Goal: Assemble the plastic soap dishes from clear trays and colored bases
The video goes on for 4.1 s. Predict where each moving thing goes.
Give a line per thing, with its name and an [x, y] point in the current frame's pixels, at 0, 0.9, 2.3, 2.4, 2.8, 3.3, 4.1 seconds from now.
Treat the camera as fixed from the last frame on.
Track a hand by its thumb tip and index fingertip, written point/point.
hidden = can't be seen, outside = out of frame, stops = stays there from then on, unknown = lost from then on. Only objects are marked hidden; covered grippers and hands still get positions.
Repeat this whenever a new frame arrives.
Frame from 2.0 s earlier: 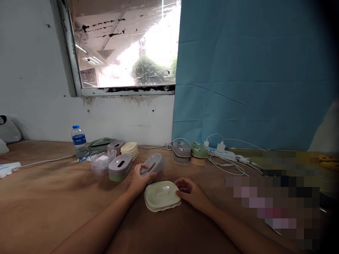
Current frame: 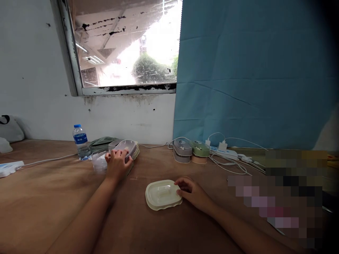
gray slotted soap dish shell: [124, 150] [123, 158] stops
left hand: [130, 157]/[129, 152] [128, 161]/[126, 160] [127, 161]/[125, 160] [128, 161]/[125, 160] [128, 162]/[124, 161] [130, 164]/[124, 161] [151, 188]/[153, 181]

